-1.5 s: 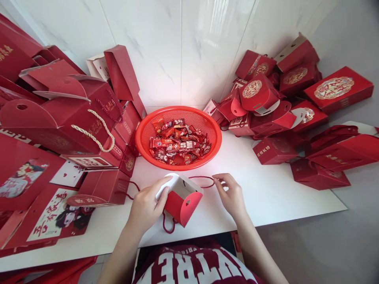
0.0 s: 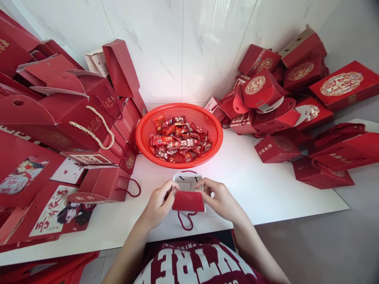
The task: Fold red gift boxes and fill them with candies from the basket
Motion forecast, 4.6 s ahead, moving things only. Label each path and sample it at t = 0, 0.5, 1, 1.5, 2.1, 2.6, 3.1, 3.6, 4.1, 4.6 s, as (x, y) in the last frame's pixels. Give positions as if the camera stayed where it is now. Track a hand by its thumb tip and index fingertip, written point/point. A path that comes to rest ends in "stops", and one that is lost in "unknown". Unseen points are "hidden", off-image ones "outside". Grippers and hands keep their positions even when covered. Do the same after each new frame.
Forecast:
small red gift box with cord handles: (189, 193) (188, 193) (188, 205) (190, 207) (192, 224) (194, 243) (201, 197) (193, 191) (195, 193) (191, 191)
left hand: (176, 191)/(177, 195) (187, 212)/(178, 193) (188, 223)/(183, 187) (188, 232)/(173, 180) (179, 255)/(186, 192) outside/(189, 197) (198, 222)/(191, 172) (193, 213)/(184, 170) (191, 221)/(190, 173) (187, 217)/(190, 172)
right hand: (199, 192)/(196, 192) (198, 211)/(197, 212) (202, 218)/(196, 219) (197, 192)/(188, 179) (207, 180)/(193, 188) (200, 197)/(199, 199) (226, 184)/(220, 184) (193, 208)/(206, 170) (192, 214)/(205, 173) (189, 212)/(201, 174)

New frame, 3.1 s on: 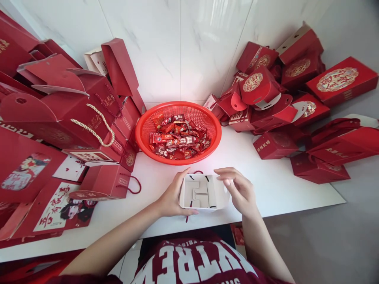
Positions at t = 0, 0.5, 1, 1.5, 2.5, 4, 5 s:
small red gift box with cord handles: (200, 192) (192, 186) (194, 188) (190, 187) (188, 186) stops
left hand: (197, 216)/(190, 168) (192, 208)/(183, 166) (190, 215)/(189, 169) (186, 211)/(189, 168) (183, 206)/(183, 168) (184, 204)/(182, 170) (182, 202)/(181, 168)
right hand: (224, 179)/(218, 179) (192, 203)/(205, 166) (191, 209)/(204, 169) (188, 207)/(200, 170) (188, 208)/(202, 168) (191, 145)/(183, 147) (183, 160)/(179, 165)

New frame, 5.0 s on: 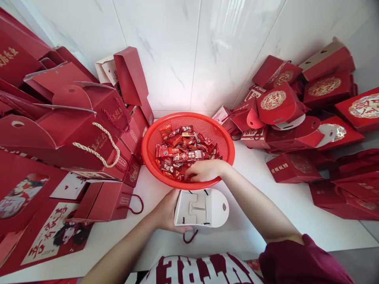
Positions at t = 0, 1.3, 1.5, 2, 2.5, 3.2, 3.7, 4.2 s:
right hand: (192, 180)/(187, 185) (192, 171)/(187, 163) (202, 194)/(195, 185) (213, 167)/(208, 162) (191, 154)/(182, 152) (196, 153)/(195, 158) (207, 159)/(205, 161) (198, 176)/(190, 173)

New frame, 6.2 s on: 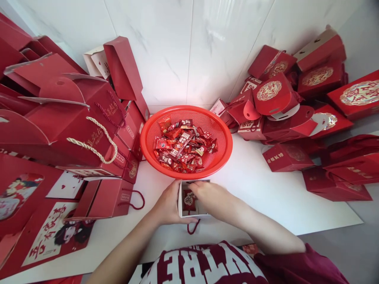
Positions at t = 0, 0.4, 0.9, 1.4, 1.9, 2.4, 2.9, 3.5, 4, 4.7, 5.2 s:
red candy with white dots: hidden hidden hidden hidden hidden hidden hidden (201, 184) (201, 204) stops
right hand: (201, 196)/(193, 194) (198, 205)/(200, 209) (192, 175)/(192, 182) unknown

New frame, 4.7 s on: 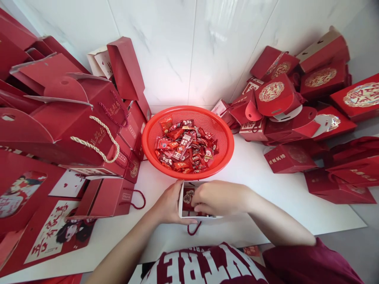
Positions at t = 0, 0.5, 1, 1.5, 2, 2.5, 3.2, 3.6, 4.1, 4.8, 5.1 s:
small red gift box with cord handles: (194, 201) (199, 200) (199, 200) (199, 200) (197, 201) (194, 211) (188, 217) (190, 217) (200, 229) (197, 212) (192, 210)
dark red candy with white emblem: (188, 199) (188, 199) (187, 199) (188, 199) (188, 199) (184, 205) (180, 215) (184, 219) hidden hidden hidden
red candy with white dots: (201, 205) (201, 205) (201, 204) (201, 204) (203, 210) (197, 216) (193, 223) (198, 213) hidden hidden hidden
red candy with gold lettering: hidden hidden hidden hidden (198, 195) (197, 200) (192, 207) (188, 202) hidden hidden hidden
left hand: (196, 226)/(191, 184) (195, 225)/(191, 183) (195, 225)/(191, 182) (196, 225)/(192, 184) (196, 225)/(192, 182) (160, 223)/(176, 179) (151, 203)/(171, 192) (154, 204)/(168, 193) (170, 226)/(189, 217) (184, 187)/(181, 190) (183, 187)/(182, 185)
right hand: (198, 206)/(202, 212) (191, 152)/(187, 158) (187, 168)/(183, 169) (185, 153)/(185, 158) (198, 199)/(204, 197) (233, 197)/(230, 192) (203, 237)/(215, 186) (210, 222)/(210, 193) (219, 229)/(211, 200) (205, 229)/(201, 210) (197, 227)/(196, 215)

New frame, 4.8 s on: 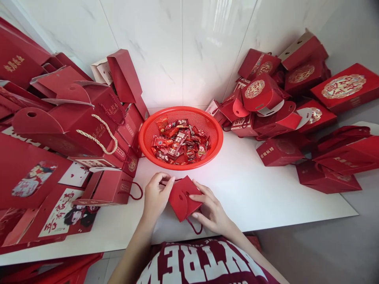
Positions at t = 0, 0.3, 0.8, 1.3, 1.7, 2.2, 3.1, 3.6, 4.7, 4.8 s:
small red gift box with cord handles: (185, 199) (181, 197) (165, 206) (155, 218) (142, 228) (61, 204) (76, 191) (85, 191) (84, 181) (84, 181)
left hand: (174, 177)/(173, 181) (174, 177)/(173, 176) (177, 206)/(168, 175) (163, 222)/(159, 191) (145, 240)/(147, 209) (76, 192)/(44, 167) (85, 178)/(50, 158) (94, 177)/(48, 162) (82, 192)/(53, 172) (131, 195)/(137, 186)
right hand: (193, 214)/(189, 197) (186, 213)/(184, 201) (183, 239)/(175, 219) (192, 206)/(190, 194) (188, 210)/(184, 197) (188, 210)/(183, 199) (186, 210)/(181, 200) (186, 211)/(180, 202) (201, 197)/(196, 191) (219, 179)/(214, 175)

